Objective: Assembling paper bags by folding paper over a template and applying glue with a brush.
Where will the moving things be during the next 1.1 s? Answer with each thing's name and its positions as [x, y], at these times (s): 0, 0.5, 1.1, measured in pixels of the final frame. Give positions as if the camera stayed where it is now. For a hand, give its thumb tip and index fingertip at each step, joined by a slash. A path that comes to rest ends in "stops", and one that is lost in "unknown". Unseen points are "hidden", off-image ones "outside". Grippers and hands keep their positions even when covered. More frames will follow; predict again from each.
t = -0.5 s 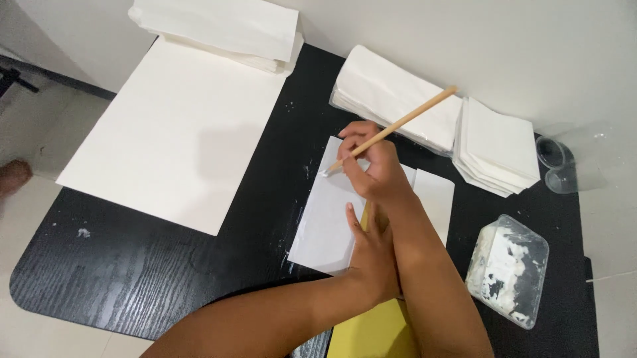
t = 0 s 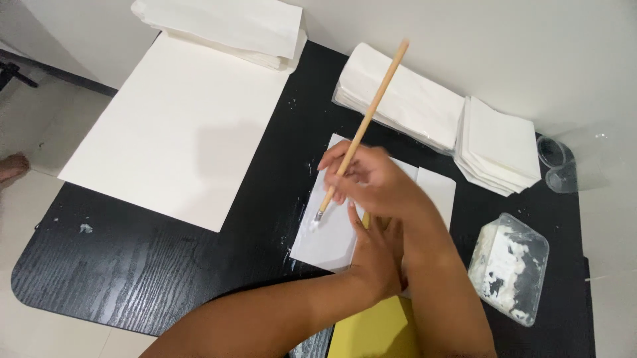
wooden-handled glue brush: [360, 133] outside [575, 246]
left hand: [410, 272]/[408, 220] [425, 268]/[421, 219] [421, 270]/[420, 222]
right hand: [331, 175]/[325, 167] [608, 184]/[601, 155] [547, 247]/[576, 248]

